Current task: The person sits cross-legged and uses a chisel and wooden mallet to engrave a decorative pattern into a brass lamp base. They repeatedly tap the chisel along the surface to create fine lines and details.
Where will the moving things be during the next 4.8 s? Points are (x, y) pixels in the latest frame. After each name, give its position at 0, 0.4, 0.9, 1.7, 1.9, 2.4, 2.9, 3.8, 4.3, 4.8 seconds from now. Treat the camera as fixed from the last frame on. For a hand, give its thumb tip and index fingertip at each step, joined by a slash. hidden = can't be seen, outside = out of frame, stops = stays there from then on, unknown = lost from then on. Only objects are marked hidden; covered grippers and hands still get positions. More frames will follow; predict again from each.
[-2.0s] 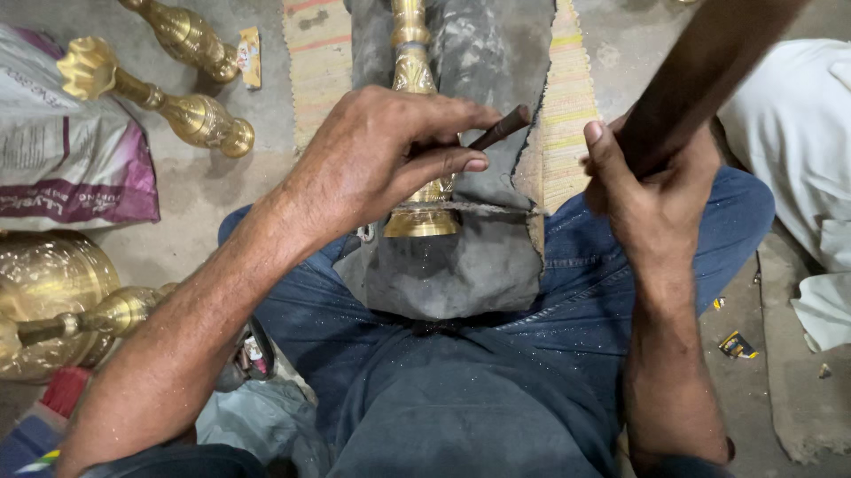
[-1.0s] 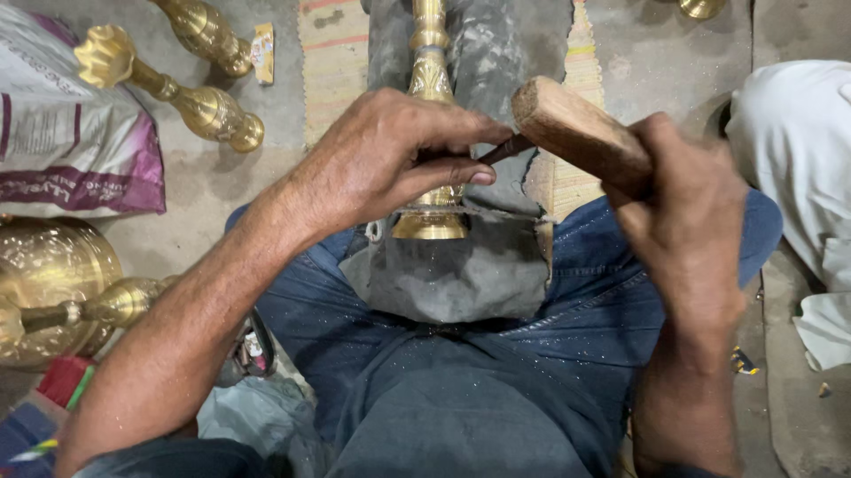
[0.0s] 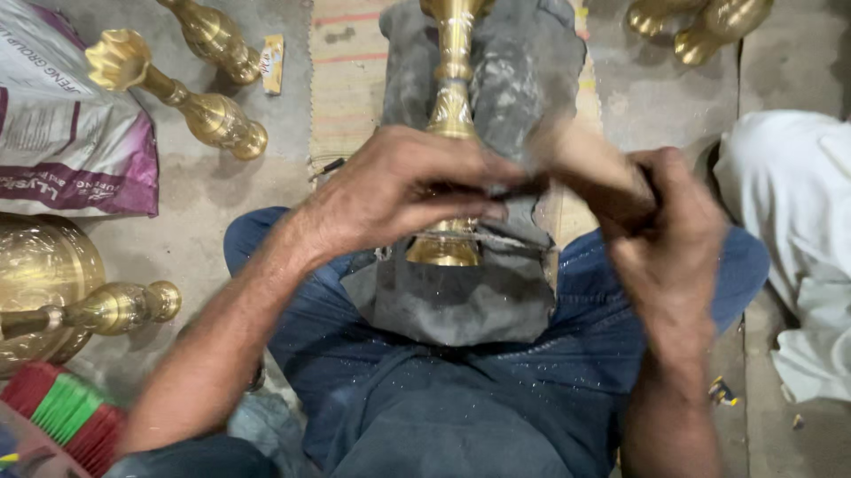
dark metal chisel: (503, 189) (377, 66) (415, 56) (482, 90) (489, 90) (483, 89) (474, 87) (463, 92) (461, 97) (455, 97)
wooden mallet stick: (596, 170) (477, 95) (493, 102) (581, 53) (636, 34) (592, 21) (551, 38) (528, 30) (522, 15) (509, 11)
engraved brass lamp base: (452, 122) (450, 151) (447, 148) (459, 152) stops
left hand: (484, 220)/(509, 187) (380, 65)/(381, 37) (439, 84)/(432, 53) (488, 107)/(496, 82) (491, 112)/(502, 86) (487, 110)/(493, 78) (480, 108)/(479, 83) (474, 109)/(468, 81) (471, 121)/(464, 85) (464, 122)/(456, 77)
right hand: (590, 183)/(626, 164) (461, 181)/(490, 100) (487, 175)/(500, 108) (576, 113)/(606, 69) (587, 77)/(603, 74) (568, 96)/(593, 85) (579, 89)/(579, 37) (587, 78)/(596, 40) (572, 55)/(595, 24) (580, 58)/(584, 32)

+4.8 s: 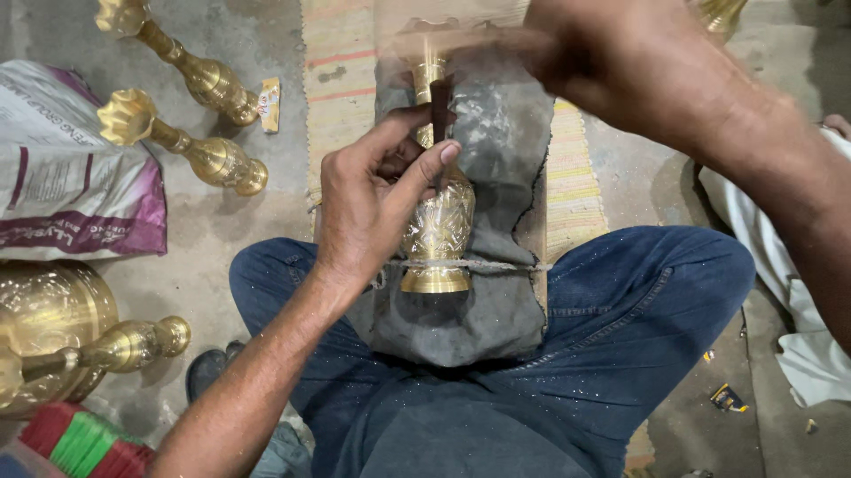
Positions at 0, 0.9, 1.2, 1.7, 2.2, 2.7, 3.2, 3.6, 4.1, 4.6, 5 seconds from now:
dark metal chisel: (439, 130) (440, 130) (440, 137) (446, 135) (453, 150) (457, 145) (459, 148) (464, 151) (465, 155) stops
wooden mallet stick: (485, 46) (543, 28) (576, 29) (498, 57) (592, 45) (613, 45) (519, 83) (521, 74) (529, 90) (607, 70) (529, 100)
left hand: (449, 152)/(438, 111) (451, 153)/(446, 120) (451, 159)/(438, 116) (456, 158)/(451, 119) (461, 174)/(450, 128) (461, 172)/(455, 130) (460, 176)/(457, 142) (463, 182)/(465, 142) (466, 183)/(467, 154) (468, 186)/(472, 148) (467, 189)/(453, 182)
right hand: (556, 84)/(557, 61) (551, 86)/(568, 56) (552, 59)/(599, 65) (563, 74)/(566, 34) (561, 61)/(576, 63) (574, 71)/(599, 83) (576, 105)/(589, 71) (566, 99)/(584, 88) (571, 105)/(600, 83) (581, 115)/(600, 89) (579, 118)/(604, 88)

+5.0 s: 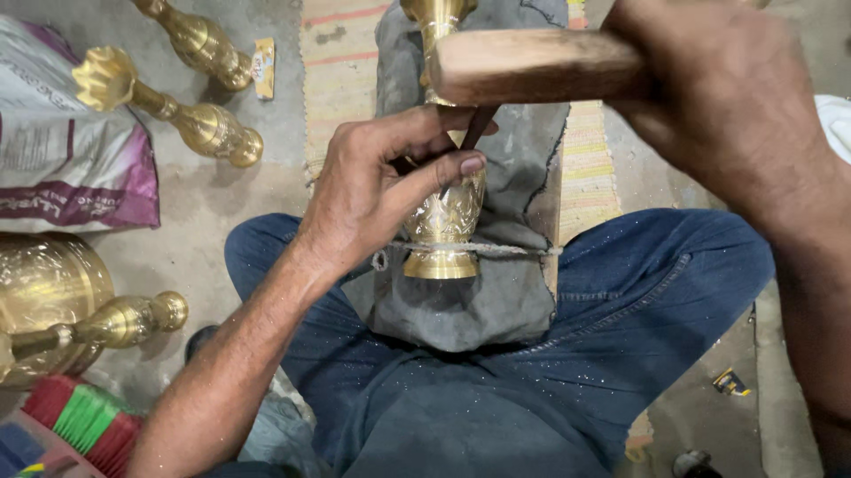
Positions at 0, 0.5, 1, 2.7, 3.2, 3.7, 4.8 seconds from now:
dark metal chisel: (473, 133) (434, 142) (408, 151) (402, 196) (394, 198) hidden (436, 161)
wooden mallet stick: (545, 66) (499, 53) (346, 17) hidden hidden (448, 144) (489, 98)
left hand: (474, 164)/(460, 156) (441, 167)/(432, 131) (428, 163)/(409, 134) (416, 192)/(383, 190) (418, 197)/(388, 207) (422, 202)/(383, 192) (447, 186)/(430, 153)
right hand: (598, 87)/(630, 54) (595, 59)/(604, 29) (542, 44)/(556, 17) unknown

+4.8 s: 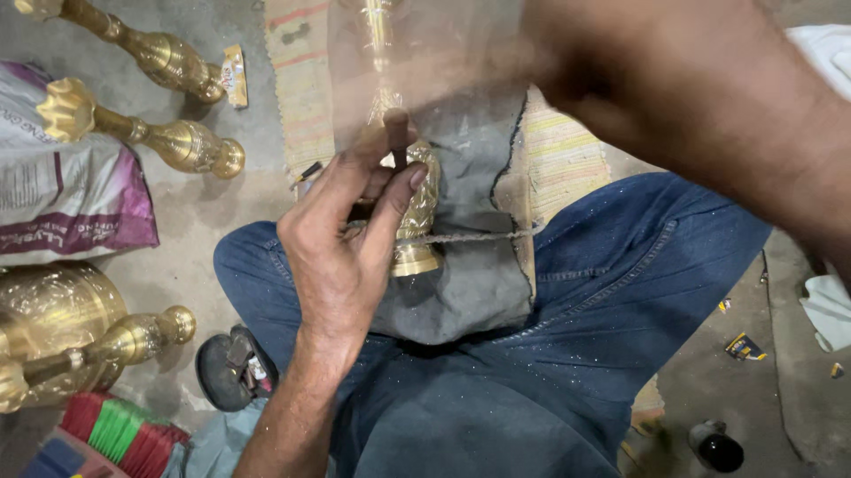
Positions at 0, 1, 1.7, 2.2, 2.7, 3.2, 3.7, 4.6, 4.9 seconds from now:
dark metal chisel: (399, 153) (379, 178) (384, 175) hidden hidden hidden (406, 201) (328, 199) (331, 177)
wooden mallet stick: (445, 80) (432, 107) (436, 136) (439, 154) (453, 172) (465, 181) (479, 102) (438, 86) (430, 82)
engraved brass lamp base: (412, 166) (412, 166) (412, 166) (412, 166) (412, 166) (412, 166) (412, 166) (393, 141) (383, 142)
left hand: (414, 177)/(391, 146) (395, 189)/(361, 160) (403, 196)/(376, 166) (403, 210)/(380, 191) (408, 222)/(388, 203) (407, 232)/(389, 214) (418, 217)/(391, 199) (343, 197)/(315, 181) (329, 169)/(320, 155)
right hand: (551, 66)/(589, 49) (563, 69)/(565, 34) unknown

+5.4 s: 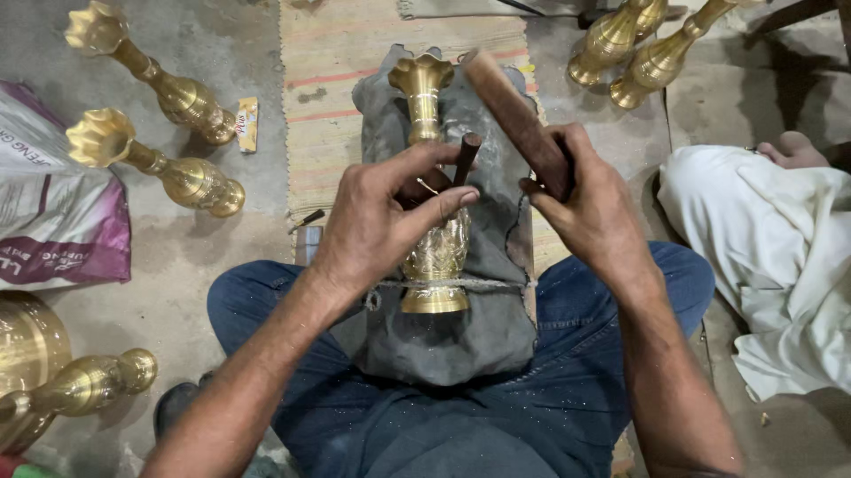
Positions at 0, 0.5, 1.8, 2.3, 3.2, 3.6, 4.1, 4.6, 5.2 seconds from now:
dark metal chisel: (463, 170) (474, 178) (476, 176) (482, 181) (480, 191) (481, 188) (481, 194) (475, 208) (471, 206)
wooden mallet stick: (521, 126) (663, 102) (553, 143) (562, 153) (551, 163) (675, 109) (590, 153) (557, 180) (694, 123)
left hand: (467, 200)/(462, 158) (469, 208)/(477, 159) (474, 206)/(476, 162) (476, 212)/(477, 173) (471, 222)/(478, 189) (469, 218)/(477, 176) (467, 221)/(477, 183) (469, 235)/(479, 198) (455, 237)/(475, 193)
right hand: (524, 187)/(546, 141) (593, 147)/(619, 140) (570, 189)/(600, 164) (580, 188)/(600, 168) (583, 197)/(604, 175) (581, 179)/(610, 176) (579, 202)/(604, 178) (592, 196)/(610, 176) (601, 187)/(618, 174)

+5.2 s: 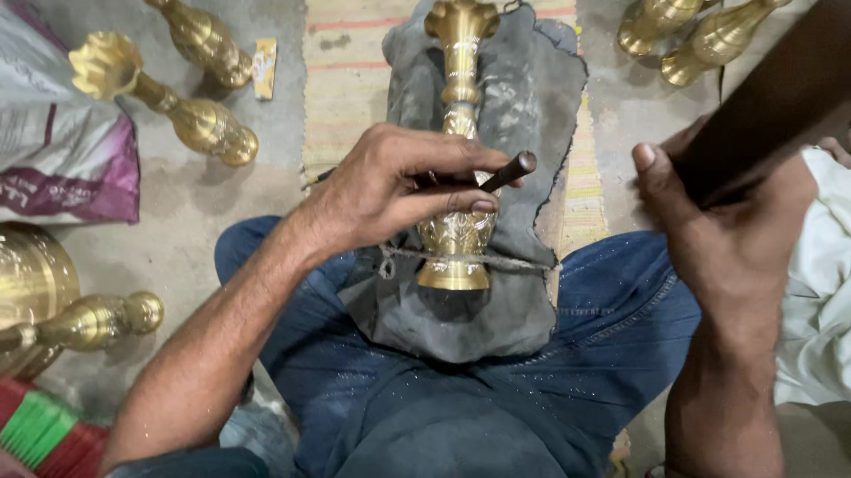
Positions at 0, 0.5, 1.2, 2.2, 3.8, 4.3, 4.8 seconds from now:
dark metal chisel: (500, 178) (493, 179) (473, 179) (437, 134) (417, 149) stops
wooden mallet stick: (765, 106) (708, 128) (567, 132) outside (426, 25) outside (420, 6)
left hand: (479, 210)/(506, 164) (470, 206)/(495, 162) (455, 206)/(482, 167) (454, 156)/(435, 113) (440, 166)/(415, 145) (444, 169)/(417, 148) (445, 173)/(419, 152)
right hand: (643, 170)/(665, 158) (634, 184)/(666, 167) (620, 171)/(642, 152) (562, 29)/outside (536, 26)/(566, 3) (542, 53)/(579, 29) (568, 29)/(582, 12)

